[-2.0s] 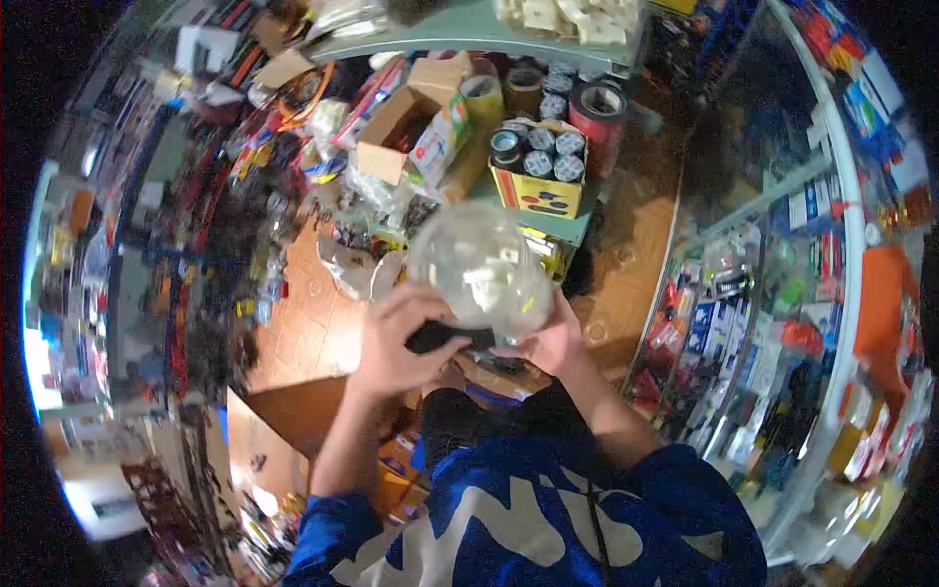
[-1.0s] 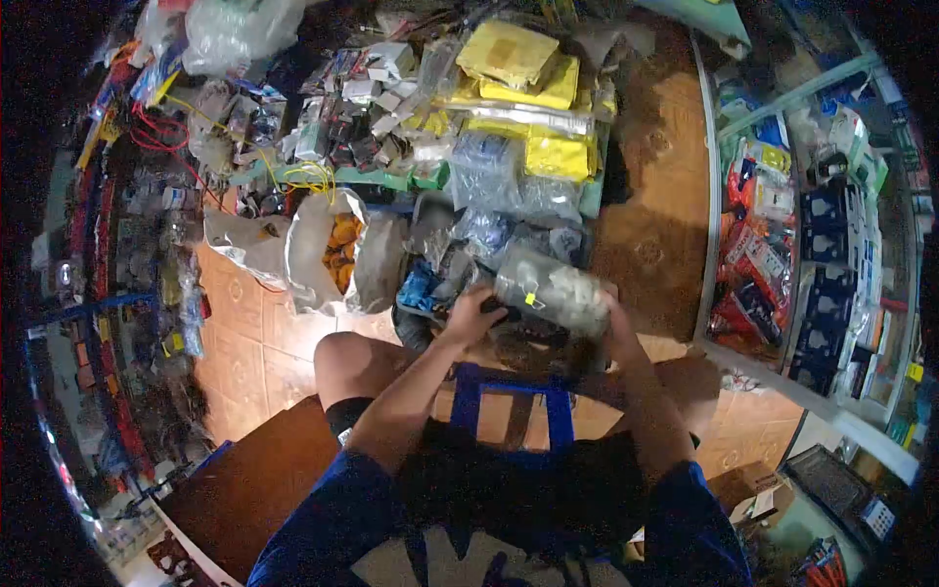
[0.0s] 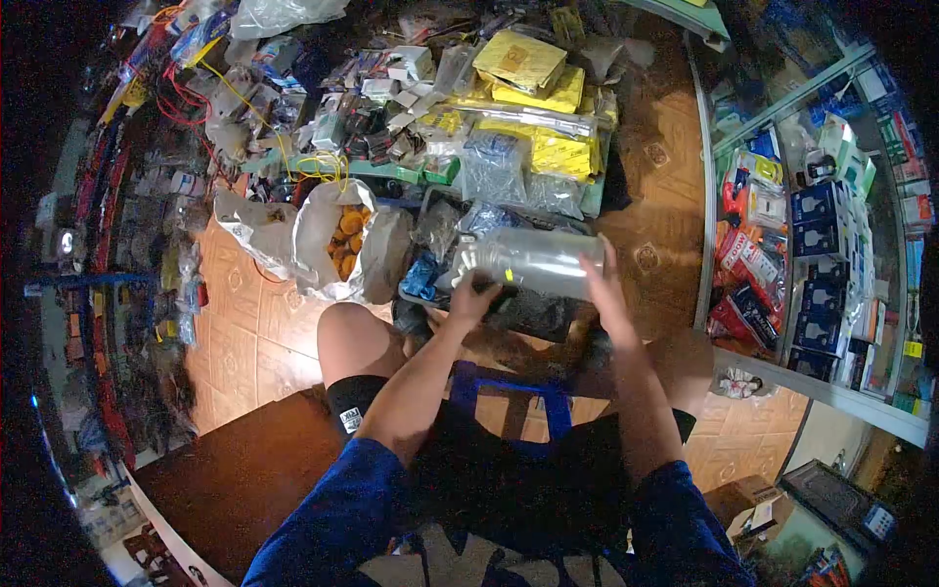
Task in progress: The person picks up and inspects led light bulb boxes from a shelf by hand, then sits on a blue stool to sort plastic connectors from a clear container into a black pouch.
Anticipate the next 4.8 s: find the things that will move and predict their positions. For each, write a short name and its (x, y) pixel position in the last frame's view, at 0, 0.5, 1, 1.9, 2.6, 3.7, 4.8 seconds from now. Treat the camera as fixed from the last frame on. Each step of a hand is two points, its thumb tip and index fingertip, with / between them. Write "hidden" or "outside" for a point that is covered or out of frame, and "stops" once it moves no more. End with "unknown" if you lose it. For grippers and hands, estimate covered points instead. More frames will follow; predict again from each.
clear plastic jar: (540, 264) (564, 243) (576, 247) (551, 222) (535, 232) stops
black cloth: (486, 286) (532, 239) (503, 270) hidden (499, 298) (520, 465) (534, 404)
left hand: (502, 285)/(492, 274) (534, 266)/(549, 254) (507, 272)/(504, 249) (508, 297)/(520, 281) (503, 288)/(504, 273) (531, 473)/(506, 438) (519, 412)/(524, 386)
right hand: (577, 258)/(594, 242) (572, 282)/(590, 272) (570, 278)/(582, 269) (557, 253)/(559, 231) (543, 259)/(548, 225) (562, 470)/(577, 429) (560, 403)/(566, 396)

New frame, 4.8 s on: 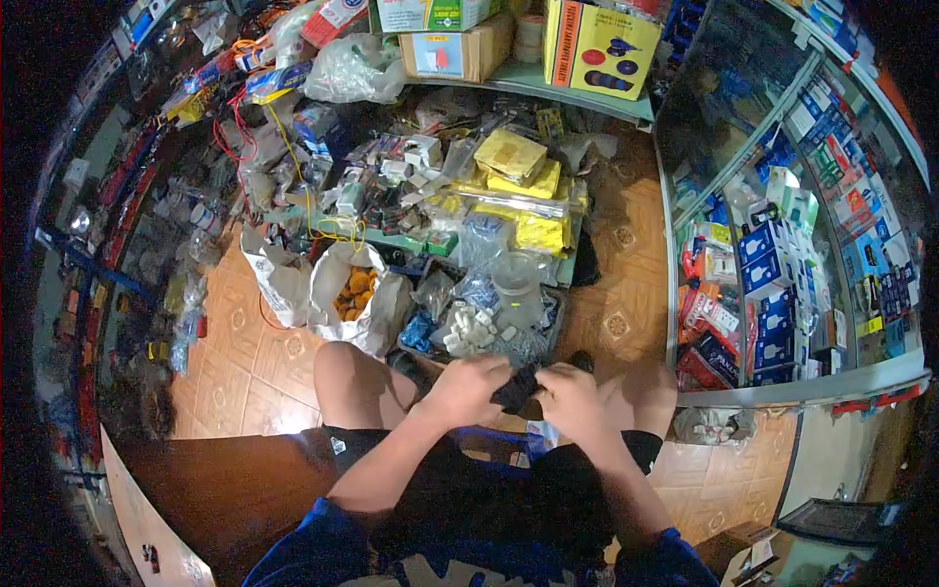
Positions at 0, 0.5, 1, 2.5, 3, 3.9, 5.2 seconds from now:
black cloth: (516, 387) (453, 330) (466, 336) (524, 334) (546, 387) (500, 359) (561, 416)
white plastic connector: hidden hidden hidden (526, 303) (536, 317) (567, 363) (622, 416)
left hand: (504, 395)/(509, 371) (455, 325)/(449, 321) (473, 334)/(464, 329) (525, 342)/(529, 317) (539, 404)/(538, 386) (487, 361)/(464, 323) (568, 423)/(563, 398)
right hand: (537, 390)/(542, 384) (532, 280)/(536, 273) (518, 306)/(523, 309) (534, 310)/(526, 300) (565, 371)/(553, 344) (590, 346)/(565, 319) (620, 431)/(597, 385)

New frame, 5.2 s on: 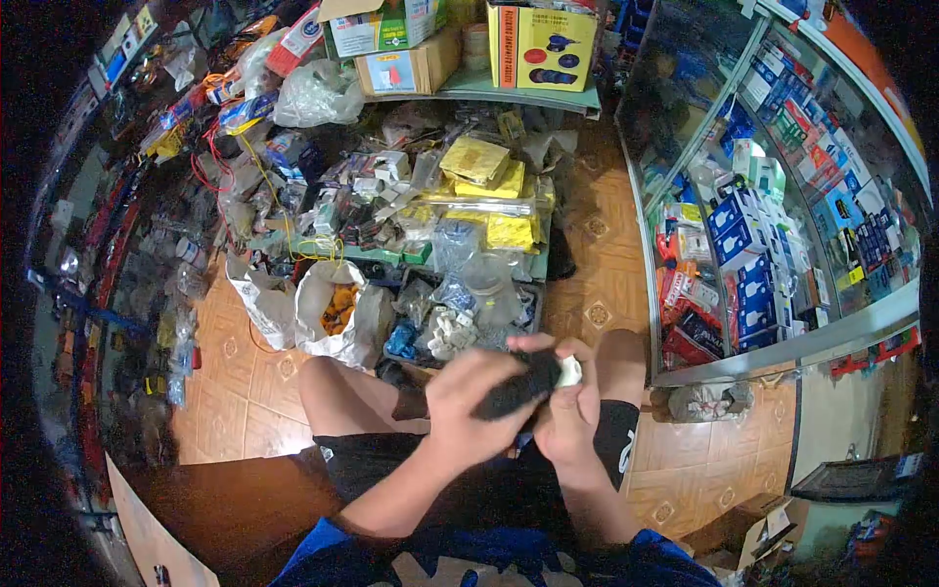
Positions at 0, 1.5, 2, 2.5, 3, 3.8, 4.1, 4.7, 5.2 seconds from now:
black cloth: (521, 384) (445, 343) (463, 346) (482, 323) (507, 374) (542, 385) (529, 382) (519, 380) (486, 353)
white plastic connector: (569, 371) (480, 273) (479, 272) hidden hidden hidden hidden hidden hidden
white plastic connector: hidden hidden hidden hidden hidden (571, 337) (559, 343) (534, 353) (512, 362)
left hand: (530, 391)/(519, 366) (451, 347)/(443, 340) (456, 352)/(459, 348) (481, 321)/(480, 313) (508, 379)/(494, 355) (538, 404)/(538, 373) (535, 390)/(526, 368) (520, 379)/(510, 361) (496, 354)/(483, 338)
right hand: (575, 389)/(549, 350) (485, 283)/(483, 271) (486, 293)/(487, 287) (504, 325)/(504, 315) (532, 349)/(512, 335) (577, 339)/(566, 322) (544, 360)/(532, 344) (540, 354)/(535, 346) (507, 377)/(510, 339)

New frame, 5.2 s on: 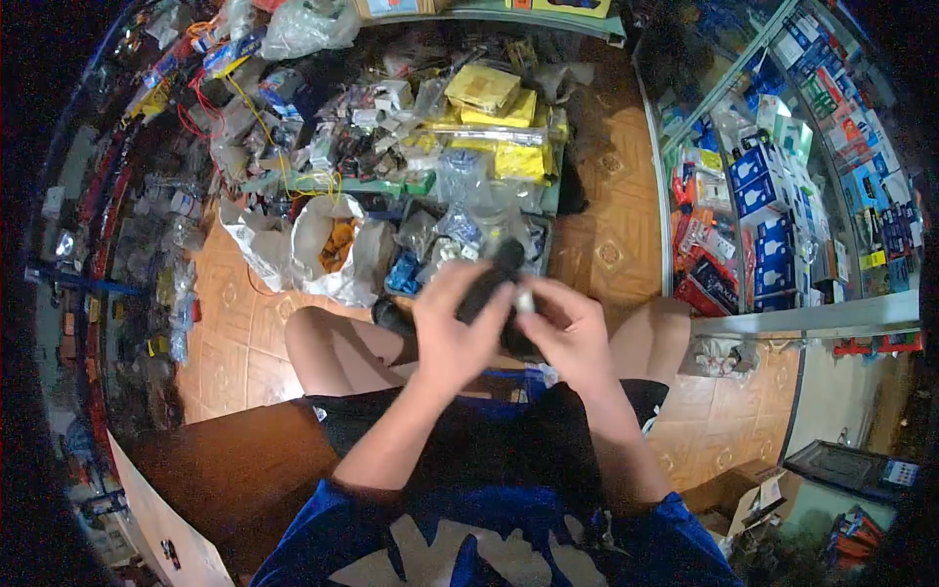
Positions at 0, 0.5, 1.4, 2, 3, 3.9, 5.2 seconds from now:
black cloth: (494, 289) (507, 286) (443, 264) (443, 295) (486, 280) (502, 312) (501, 298)
white plastic connector: (524, 301) (535, 308) (524, 251) (492, 215) hidden hidden hidden
white plastic connector: hidden hidden hidden hidden hidden (520, 267) (544, 308)
left hand: (507, 291)/(491, 272) (514, 300)/(497, 276) (434, 254)/(422, 255) (454, 283)/(445, 284) (482, 263)/(485, 243) (491, 315)/(477, 296) (521, 322)/(493, 295)
right hand: (517, 318)/(521, 274) (517, 322)/(546, 248) (517, 262)/(524, 236) (495, 224)/(495, 217) (491, 237)/(478, 234) (539, 280)/(518, 250) (577, 303)/(549, 242)

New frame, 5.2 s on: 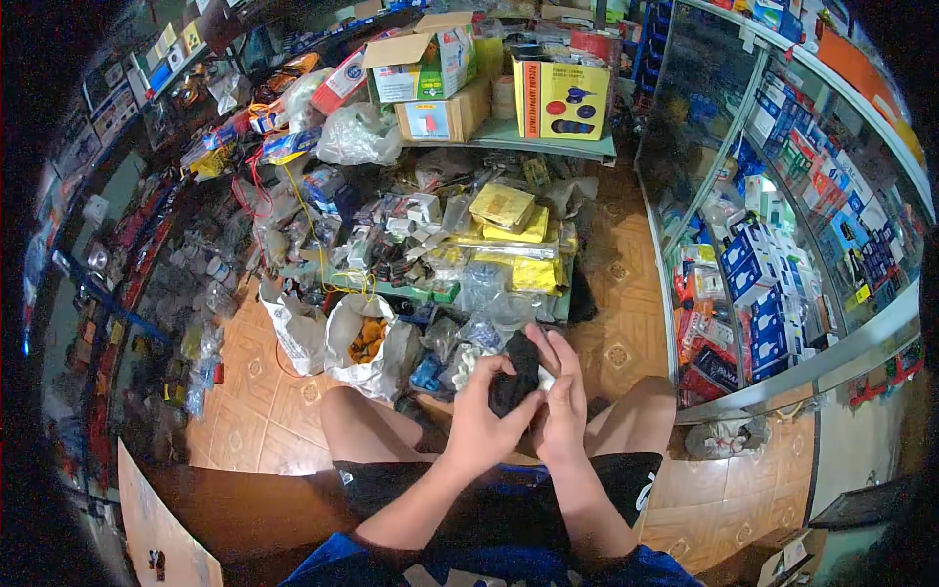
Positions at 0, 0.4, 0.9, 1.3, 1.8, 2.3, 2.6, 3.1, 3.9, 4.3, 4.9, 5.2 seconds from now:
black cloth: (514, 376) (491, 359) (484, 345) (468, 381) (475, 368) (474, 380) (483, 371) hidden hidden hidden (477, 364) (479, 386)
white plastic connector: (544, 380) (515, 374) (512, 366) (521, 301) (506, 323) hidden hidden hidden hidden hidden hidden hidden
white plastic connector: hidden hidden hidden hidden hidden hidden hidden hidden hidden hidden (511, 365) (540, 372)
left hand: (528, 395)/(507, 373) (498, 358)/(486, 351) (480, 333)/(465, 331) (456, 362)/(456, 366) (470, 354)/(466, 361) (477, 370)/(468, 373) (480, 370)/(479, 365) (483, 381)/(483, 373) (499, 373)/(494, 365) (484, 375)/(493, 367) (489, 357)/(479, 342) (486, 366)/(480, 354)
right hand: (567, 374)/(548, 333) (515, 384)/(518, 367) (520, 375)/(527, 359) (523, 307)/(526, 295) (496, 332)/(509, 337) (494, 342)/(514, 346) (514, 352)/(513, 344) (533, 378)/(532, 369) (533, 393)/(535, 387) (530, 390)/(533, 386) (515, 368)/(506, 351) (564, 374)/(538, 357)

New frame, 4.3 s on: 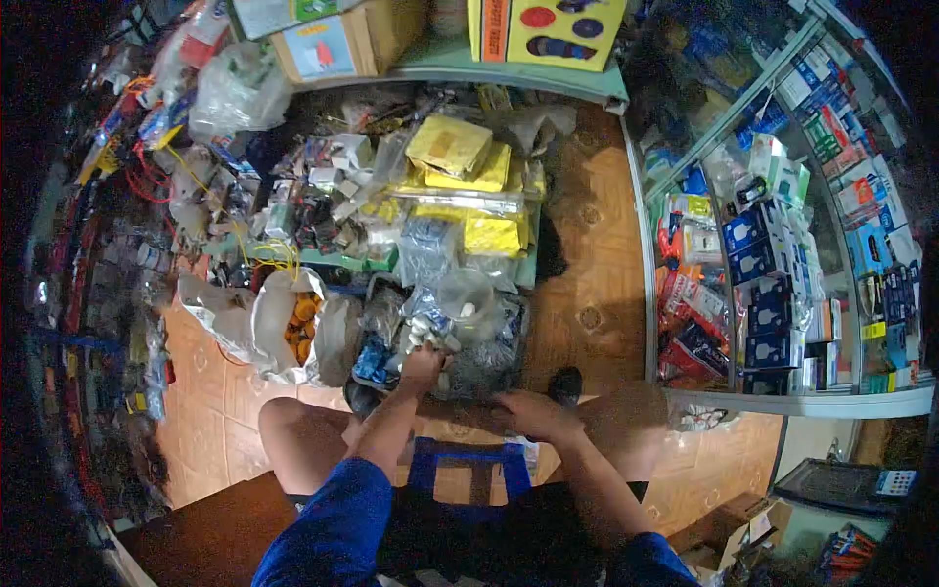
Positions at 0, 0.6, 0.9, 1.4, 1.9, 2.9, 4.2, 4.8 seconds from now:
black cloth: hidden (417, 466) (422, 543) outside outside (446, 540) (416, 433) (425, 408)
white plastic connector: hidden (464, 461) (508, 511) outside (515, 527) (486, 501) (472, 316) (460, 320)
left hand: (437, 364)/(446, 353) (433, 457)/(415, 441) (429, 528)/(417, 513) outside outside (464, 535)/(451, 532) (417, 413)/(409, 405) (431, 392)/(423, 384)
right hand: (492, 413)/(495, 401) (471, 469)/(457, 438) (541, 517)/(504, 491) outside (483, 535)/(490, 521) (483, 524)/(486, 485) (463, 329)/(465, 308) (450, 342)/(458, 340)

